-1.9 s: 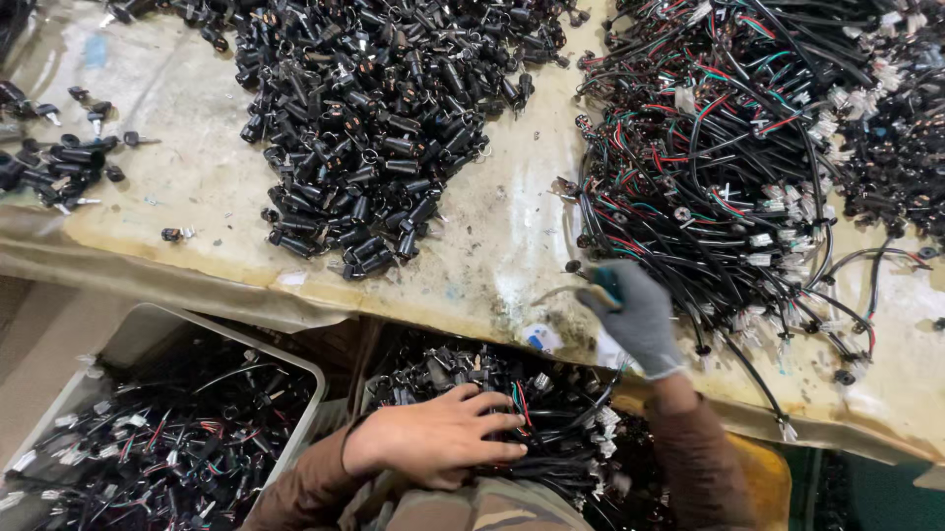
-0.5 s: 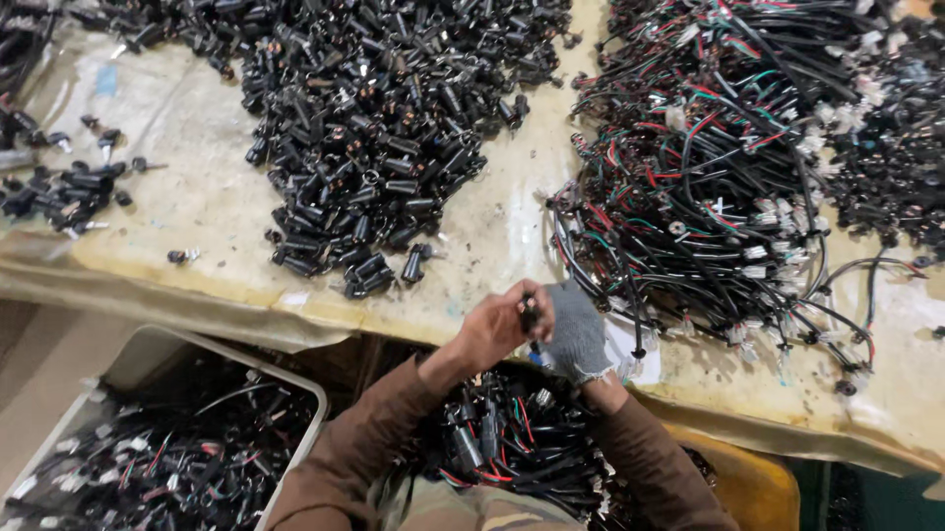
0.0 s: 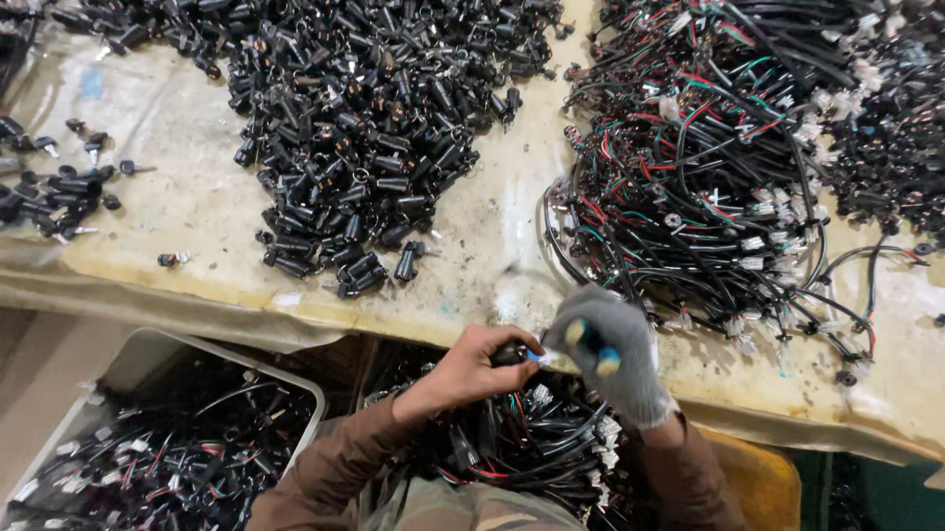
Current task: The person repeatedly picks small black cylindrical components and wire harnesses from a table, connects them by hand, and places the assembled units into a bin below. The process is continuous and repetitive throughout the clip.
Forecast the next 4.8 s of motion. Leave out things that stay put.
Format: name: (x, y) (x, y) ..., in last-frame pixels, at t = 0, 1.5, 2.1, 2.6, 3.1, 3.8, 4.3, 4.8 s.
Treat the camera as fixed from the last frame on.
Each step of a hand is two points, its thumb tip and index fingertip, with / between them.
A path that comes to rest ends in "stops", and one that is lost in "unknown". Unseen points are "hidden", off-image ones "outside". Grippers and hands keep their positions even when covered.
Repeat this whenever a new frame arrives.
pliers with blue and yellow handles: (594, 345) (558, 183) (767, 67) (604, 336) (717, 280) (537, 323) (531, 331) (546, 314)
black cylindrical key switch: (511, 354) (485, 504) hidden hidden hidden hidden hidden hidden
black wire harness with white plug: (543, 280) (550, 517) hidden hidden hidden hidden hidden hidden
black cylindrical key switch: hidden hidden hidden hidden hidden (490, 214) (491, 216) (507, 280)
left hand: (531, 373)/(537, 354) (480, 528)/(514, 509) (478, 391)/(501, 347) (529, 331)/(504, 324) (572, 300)/(579, 298) (500, 228)/(493, 212) (498, 224)/(485, 206) (517, 293)/(523, 279)
right hand: (538, 339)/(548, 327) (533, 199)/(566, 200) (704, 57)/(683, 75) (594, 330)/(594, 312) (695, 284)/(695, 277) (539, 336)/(539, 308) (533, 342)/(537, 310) (531, 327)/(547, 316)

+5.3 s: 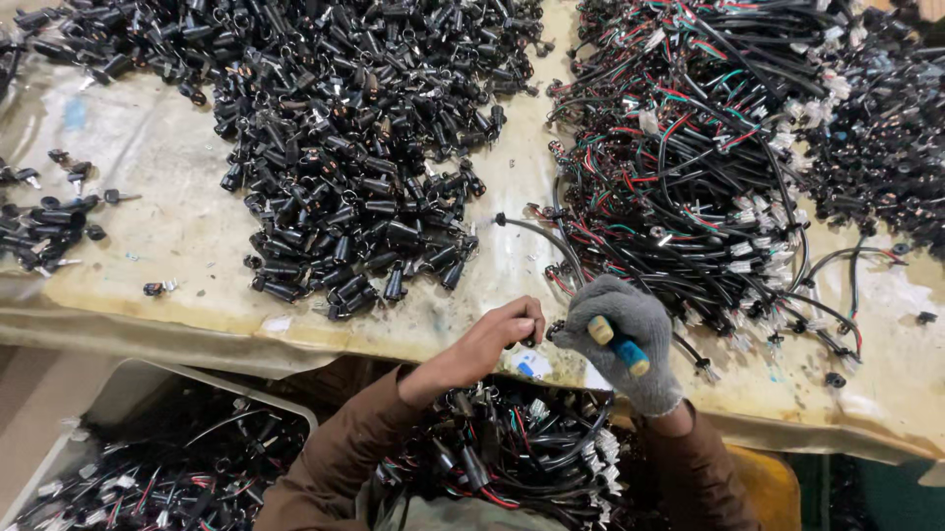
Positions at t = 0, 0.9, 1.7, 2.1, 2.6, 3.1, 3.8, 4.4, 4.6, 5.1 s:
pliers with blue and yellow handles: (617, 342) (565, 332) (632, 304) (628, 296) (610, 284) (578, 232) (751, 235) (531, 340) (535, 336) (542, 331)
black cylindrical key switch: (529, 333) (523, 358) (531, 345) (527, 341) (521, 340) (477, 458) hidden hidden hidden hidden
black wire harness with white plug: (554, 240) (522, 286) (527, 303) (520, 298) (505, 296) (546, 474) hidden hidden hidden hidden
black cylindrical key switch: hidden hidden hidden hidden hidden hidden (448, 257) (442, 246) (474, 259) (507, 291)
black wire harness with white plug: hidden hidden hidden hidden hidden hidden (637, 217) (579, 277) (582, 265) (581, 268)
left hand: (525, 325)/(532, 335) (537, 380)/(531, 357) (554, 355)/(546, 331) (552, 352)/(542, 331) (537, 349)/(530, 331) (462, 514)/(521, 481) (461, 282)/(452, 253) (451, 241)/(441, 236) (497, 274)/(478, 254) (529, 311)/(527, 291)
right hand: (553, 345)/(577, 325) (543, 365)/(545, 334) (719, 288)/(630, 297) (699, 274)/(628, 302) (645, 257)/(602, 291) (559, 260)/(582, 250) (702, 216)/(674, 223) (545, 351)/(539, 322) (534, 354)/(541, 316) (535, 336)/(547, 325)

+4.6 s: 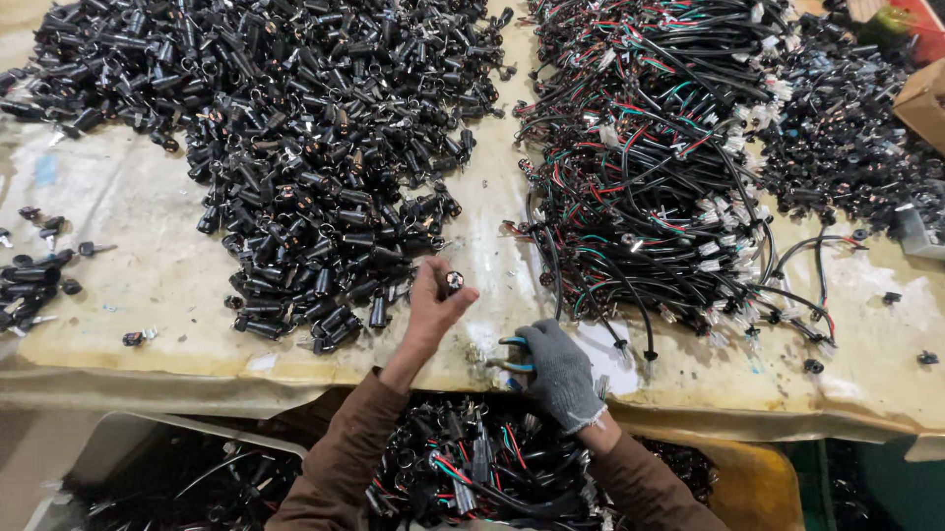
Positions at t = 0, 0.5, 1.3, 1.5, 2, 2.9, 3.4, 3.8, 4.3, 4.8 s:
pliers with blue and yellow handles: (515, 354) (522, 348) (587, 327) (588, 325) (543, 317) (594, 282) (580, 269) (611, 269) (526, 236) (484, 243)
black cylindrical key switch: (450, 282) (483, 311) (487, 323) (502, 332) (504, 345) (515, 336) (510, 335) (483, 330) (430, 476) hidden
black wire harness with white plug: (555, 280) (555, 283) (534, 280) (522, 271) (495, 289) (516, 302) (504, 295) (509, 295) (520, 499) hidden
left hand: (473, 295)/(454, 277) (506, 330)/(503, 310) (509, 333)/(509, 320) (523, 351)/(522, 337) (522, 362)/(506, 346) (536, 343)/(517, 338) (532, 345)/(514, 341) (503, 341)/(505, 323) (450, 495)/(505, 454) (452, 231)/(463, 214)
right hand: (516, 372)/(520, 333) (516, 353)/(527, 341) (542, 326)/(550, 316) (530, 337)/(545, 318) (510, 344)/(516, 322) (657, 246)/(595, 270) (596, 234)/(576, 272) (631, 232)/(601, 264) (512, 247)/(529, 234) (493, 248)/(498, 236)

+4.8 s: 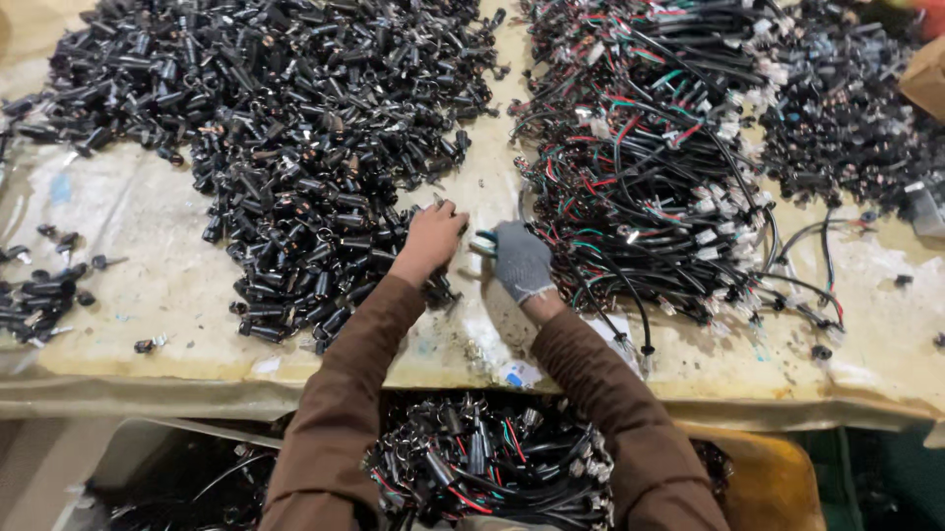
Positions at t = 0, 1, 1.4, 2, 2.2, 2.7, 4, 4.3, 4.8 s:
pliers with blue and yellow handles: (486, 243) (499, 344) (506, 341) (519, 401) (534, 389) (628, 405) (519, 352) (512, 345) (607, 362)
black cylindrical key switch: (446, 218) (432, 317) (448, 353) (477, 411) (491, 416) (538, 459) hidden hidden hidden
black wire harness with white plug: hidden (533, 276) (532, 278) (479, 312) (490, 333) (538, 374) hidden hidden hidden
black cylindrical key switch: hidden hidden hidden hidden hidden hidden (439, 269) (473, 345) (488, 365)
left hand: (454, 232)/(465, 214) (435, 318)/(449, 322) (419, 341)/(455, 345) (495, 437)/(489, 420) (503, 434)/(499, 411) (552, 475)/(542, 450) (451, 283)/(435, 264) (474, 326)/(481, 315) (507, 381)/(506, 358)
right hand: (495, 249)/(499, 236) (508, 359)/(503, 335) (507, 350)/(515, 330) (504, 422)/(502, 388) (491, 411)/(495, 396) (652, 393)/(618, 418) (510, 365)/(521, 343) (521, 357)/(517, 338) (532, 351)/(545, 336)

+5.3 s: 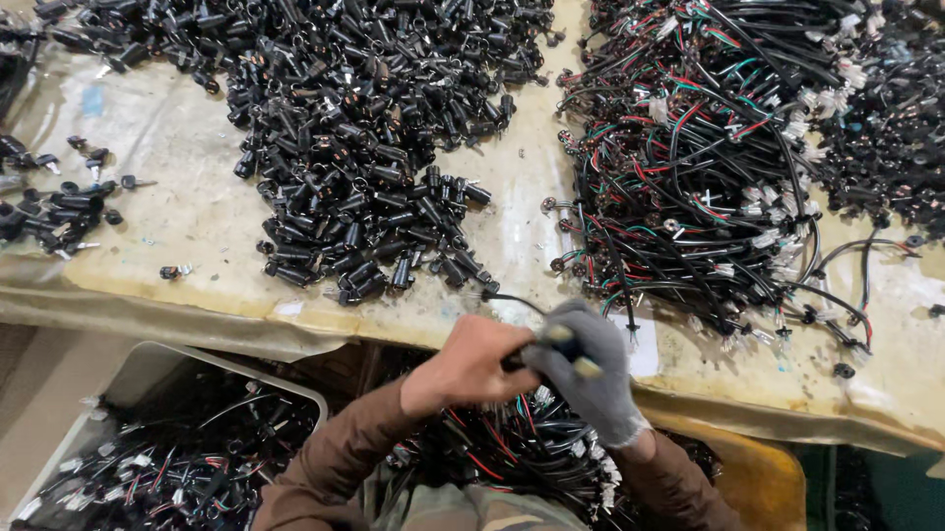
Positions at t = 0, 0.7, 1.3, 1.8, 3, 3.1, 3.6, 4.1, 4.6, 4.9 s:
pliers with blue and yellow handles: (570, 353) (657, 403) (620, 237) (640, 266) (530, 337) (551, 327) (569, 378) (649, 418) (615, 208) (585, 232)
black cylindrical key switch: (514, 360) (547, 430) hidden hidden hidden hidden hidden hidden hidden hidden
black wire harness with white plug: (523, 302) (534, 356) (561, 460) hidden hidden hidden hidden hidden hidden hidden
black cylindrical key switch: (475, 193) (475, 193) (475, 193) (478, 202) (512, 322) (515, 321) (519, 377) (535, 441) (482, 455) hidden
black wire harness with white plug: hidden hidden hidden (668, 143) (609, 276) (617, 270) (548, 313) (558, 360) (564, 438) (570, 443)
left hand: (534, 378)/(532, 354) (571, 446)/(567, 418) (474, 492)/(528, 486) (476, 208)/(477, 194) (502, 314)/(512, 321) (515, 328)/(521, 319) (529, 412)/(531, 388) (553, 469)/(552, 442) (473, 485)/(522, 488) (482, 506)/(532, 474)
right hand: (524, 361)/(547, 345) (662, 396)/(622, 412) (625, 244)/(631, 237) (615, 276)/(614, 263) (531, 348)/(537, 327) (532, 339)/(544, 331) (526, 376)/(534, 354) (647, 419)/(605, 435) (589, 211)/(617, 213) (591, 246)/(601, 240)

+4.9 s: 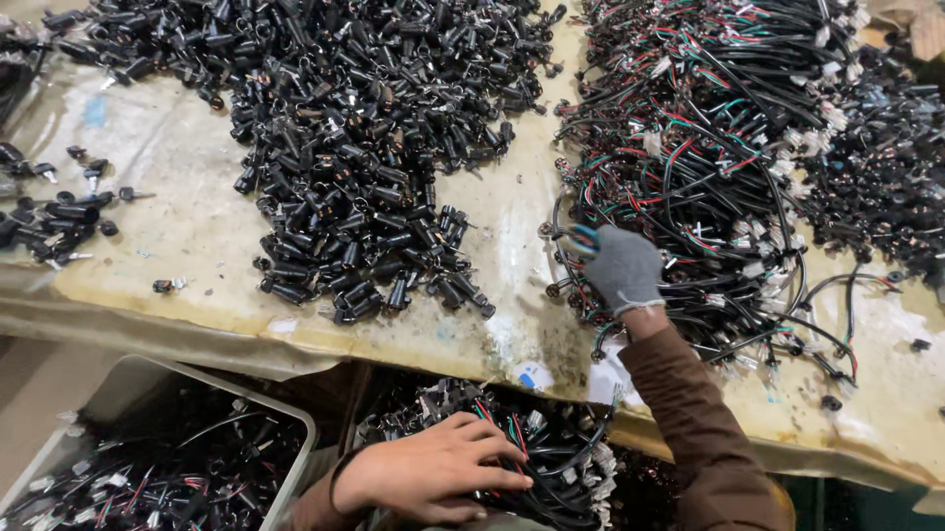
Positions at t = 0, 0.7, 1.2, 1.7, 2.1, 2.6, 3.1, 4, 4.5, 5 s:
pliers with blue and yellow handles: (582, 240) (831, 195) (540, 358) (522, 363) (533, 359) (556, 393) (659, 414) (677, 325) (640, 260) (802, 232)
black cylindrical key switch: hidden hidden (453, 234) (480, 319) (489, 335) (507, 392) (532, 437) (510, 434) hidden hidden
black wire harness with white plug: hidden (675, 224) (586, 294) (575, 292) (577, 290) (530, 327) (533, 356) (543, 377) hidden hidden
left hand: (479, 519)/(530, 487) (486, 331)/(497, 308) (464, 241)/(451, 227) (476, 308)/(489, 312) (503, 347)/(504, 335) (530, 419)/(528, 395) (542, 449)/(545, 426) (517, 449)/(522, 433) (481, 321)/(489, 292) (480, 283)/(469, 262)
right hand: (587, 255)/(597, 248) (753, 183)/(757, 175) (526, 360)/(545, 345) (532, 371)/(526, 344) (531, 367)/(540, 351) (539, 397)/(544, 375) (625, 427)/(608, 413) (642, 309)/(624, 348) (615, 265)/(638, 259) (817, 207)/(788, 213)

